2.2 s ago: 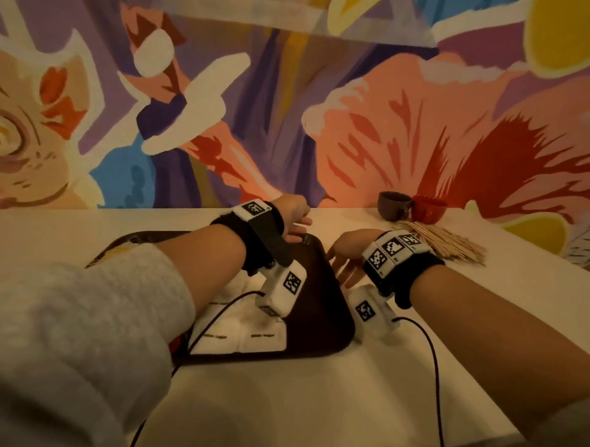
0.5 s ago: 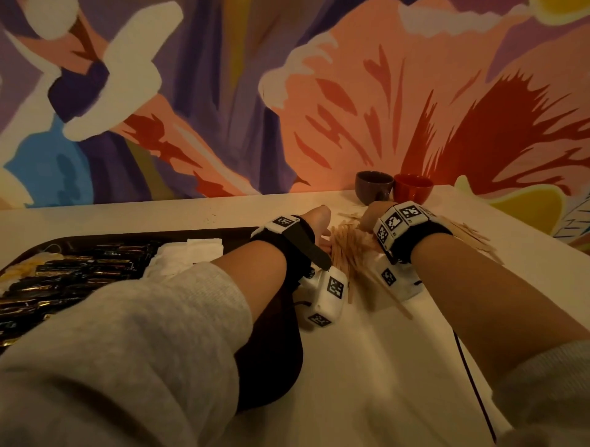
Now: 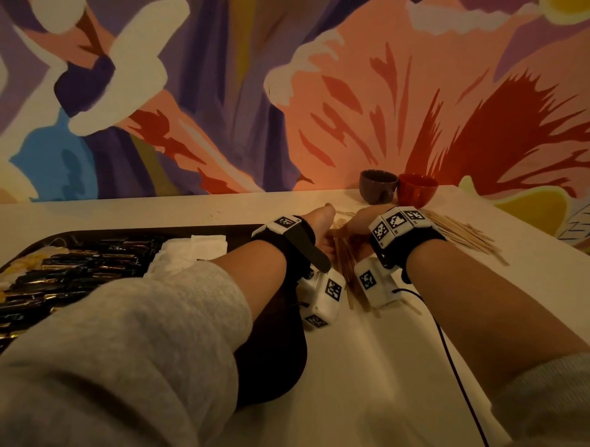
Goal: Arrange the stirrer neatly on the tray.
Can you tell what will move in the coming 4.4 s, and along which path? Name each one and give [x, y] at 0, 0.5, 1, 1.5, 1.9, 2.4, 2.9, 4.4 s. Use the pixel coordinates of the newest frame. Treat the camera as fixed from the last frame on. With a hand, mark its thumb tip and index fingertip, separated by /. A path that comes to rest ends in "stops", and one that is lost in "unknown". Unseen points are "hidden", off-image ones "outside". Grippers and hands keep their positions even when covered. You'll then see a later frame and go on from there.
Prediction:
thick bundle of wooden stirrers: hidden [348, 244] [363, 241] [361, 219] [292, 224] [227, 260] [223, 277] [237, 300]

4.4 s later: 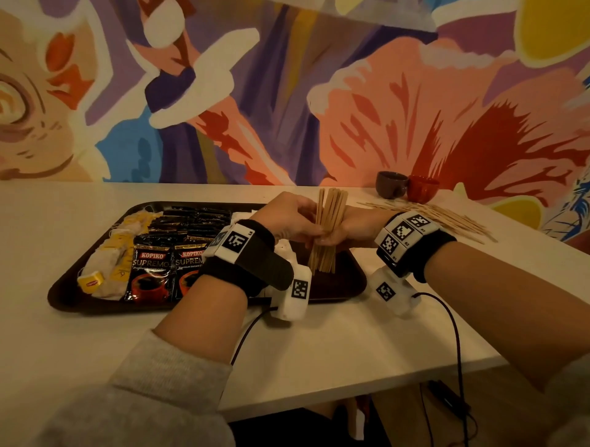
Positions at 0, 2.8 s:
thick bundle of wooden stirrers: [328, 230] [300, 246]
left hand: [326, 228]/[328, 214] [341, 204]/[342, 209]
right hand: [317, 244]/[303, 237] [365, 196]/[360, 193]

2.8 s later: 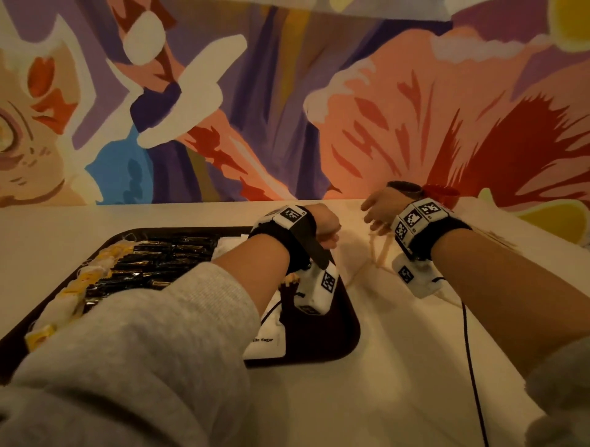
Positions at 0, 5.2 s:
left hand: [339, 228]/[339, 235] [342, 208]/[353, 213]
right hand: [368, 217]/[363, 212] [383, 215]/[379, 206]

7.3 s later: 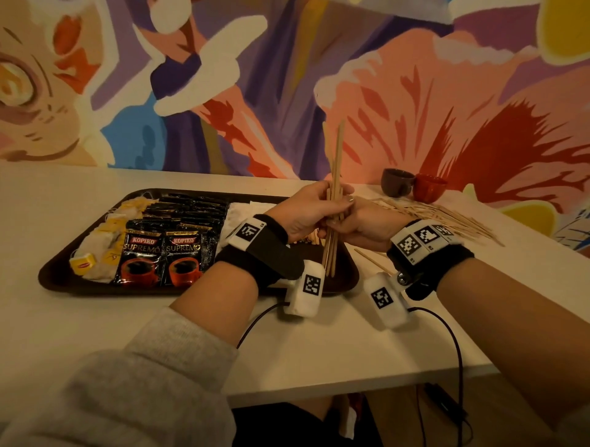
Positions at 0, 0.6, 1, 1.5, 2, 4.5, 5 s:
bundle of wooden stirrers: [335, 201] [336, 226] [337, 230] [336, 226] [323, 194] hidden hidden
left hand: [350, 199]/[353, 192] [352, 202]/[355, 188] [353, 215]/[362, 208] [334, 215]/[337, 212] [320, 188]/[321, 197] [387, 230]/[381, 233] [388, 243]/[371, 248]
right hand: [325, 228]/[312, 210] [329, 227]/[314, 206] [330, 238]/[312, 222] [330, 244]/[320, 240] [319, 205]/[313, 203] [414, 229]/[399, 230] [417, 232]/[395, 223]

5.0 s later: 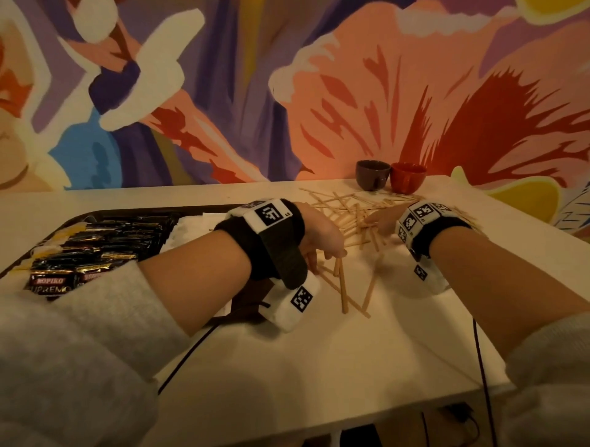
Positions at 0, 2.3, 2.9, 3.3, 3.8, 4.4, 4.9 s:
thin bundle of wooden stirrers: [361, 230] [336, 236] [353, 177] [342, 186] [329, 199] [327, 221] [275, 210]
left hand: [339, 253]/[327, 258] [317, 205]/[334, 225] [337, 208]/[346, 203] [327, 189]/[347, 166] [340, 183]/[348, 178] [325, 219]/[336, 223] [263, 172]/[269, 194]
right hand: [385, 232]/[363, 223] [330, 235]/[329, 230] [346, 159]/[343, 166] [333, 166]/[331, 174] [323, 201]/[314, 195] [325, 227]/[310, 223] [273, 213]/[268, 209]

